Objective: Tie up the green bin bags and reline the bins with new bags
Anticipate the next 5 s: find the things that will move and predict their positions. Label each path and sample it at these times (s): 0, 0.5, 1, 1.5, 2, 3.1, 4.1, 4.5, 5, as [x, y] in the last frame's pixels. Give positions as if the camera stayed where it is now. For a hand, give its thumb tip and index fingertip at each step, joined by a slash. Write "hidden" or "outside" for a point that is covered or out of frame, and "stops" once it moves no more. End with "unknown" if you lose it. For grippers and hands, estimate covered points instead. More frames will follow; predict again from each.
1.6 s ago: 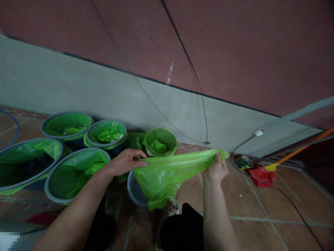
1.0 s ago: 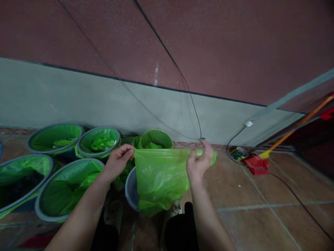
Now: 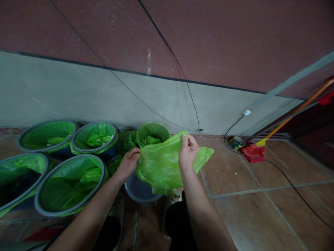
green plastic bin bag: [164, 164] [167, 175] [152, 172] [138, 177] [135, 175] [143, 169] [144, 172] [146, 173] [128, 184]
left hand: [140, 154]/[142, 158] [141, 175]/[143, 171] [115, 151]/[112, 151] [112, 143]/[114, 141] [104, 145]/[107, 143] [74, 150]/[81, 144] [125, 155]/[133, 144] [113, 155]/[120, 143] [138, 163]/[143, 156]
right hand: [186, 134]/[183, 141] [210, 138]/[206, 145] [197, 142]/[195, 146] [157, 149]/[158, 146] [129, 172]/[131, 177] [181, 152]/[180, 147] [167, 148]/[163, 144] [179, 161]/[180, 159] [151, 161]/[146, 159]

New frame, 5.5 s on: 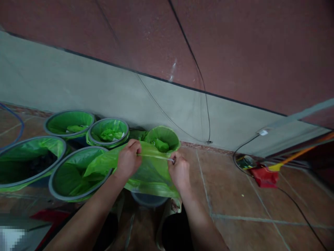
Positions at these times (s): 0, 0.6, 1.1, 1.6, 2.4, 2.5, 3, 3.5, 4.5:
green plastic bin bag: [146, 169] [151, 164] [152, 150] [174, 145] [187, 147] [182, 155] [180, 196] [159, 226] [143, 243]
left hand: [135, 156]/[138, 156] [135, 155]/[137, 156] [129, 149]/[134, 146] [141, 158]/[150, 151] [135, 148]/[138, 147] [131, 147]/[132, 145] [129, 181]/[133, 181] [99, 183]/[103, 183] unknown
right hand: [172, 161]/[169, 159] [178, 163]/[171, 155] [177, 158]/[181, 148] [164, 159]/[157, 152] [232, 160]/[225, 147] [236, 169]/[228, 154] [255, 186]/[239, 167] [238, 206]/[224, 189] outside

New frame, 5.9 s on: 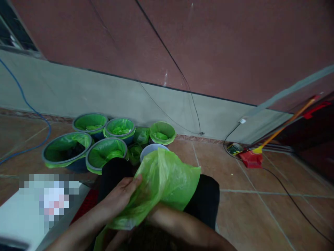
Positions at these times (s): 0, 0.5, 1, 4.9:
green plastic bin bag: [159, 185] [165, 186] [122, 179] [157, 160]
left hand: [142, 177]/[145, 190] [146, 214]/[154, 193] [95, 180]/[95, 182] [138, 152]/[139, 157]

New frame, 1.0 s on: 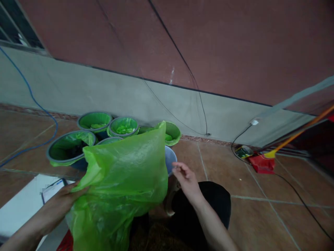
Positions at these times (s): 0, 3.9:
green plastic bin bag: [123, 185] [160, 162]
left hand: [94, 187]/[94, 187] [141, 153]/[142, 157]
right hand: [170, 171]/[168, 168] [180, 159]/[178, 160]

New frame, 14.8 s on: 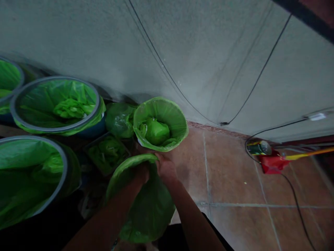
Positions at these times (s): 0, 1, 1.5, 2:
green plastic bin bag: [142, 199] [135, 200] [137, 204] [142, 189]
pale blue plastic bin: [141, 200] [135, 202] [135, 206] [141, 190]
right hand: [156, 161]/[154, 154] [169, 192]/[176, 180] [158, 168]/[156, 168] [172, 172]/[170, 169]

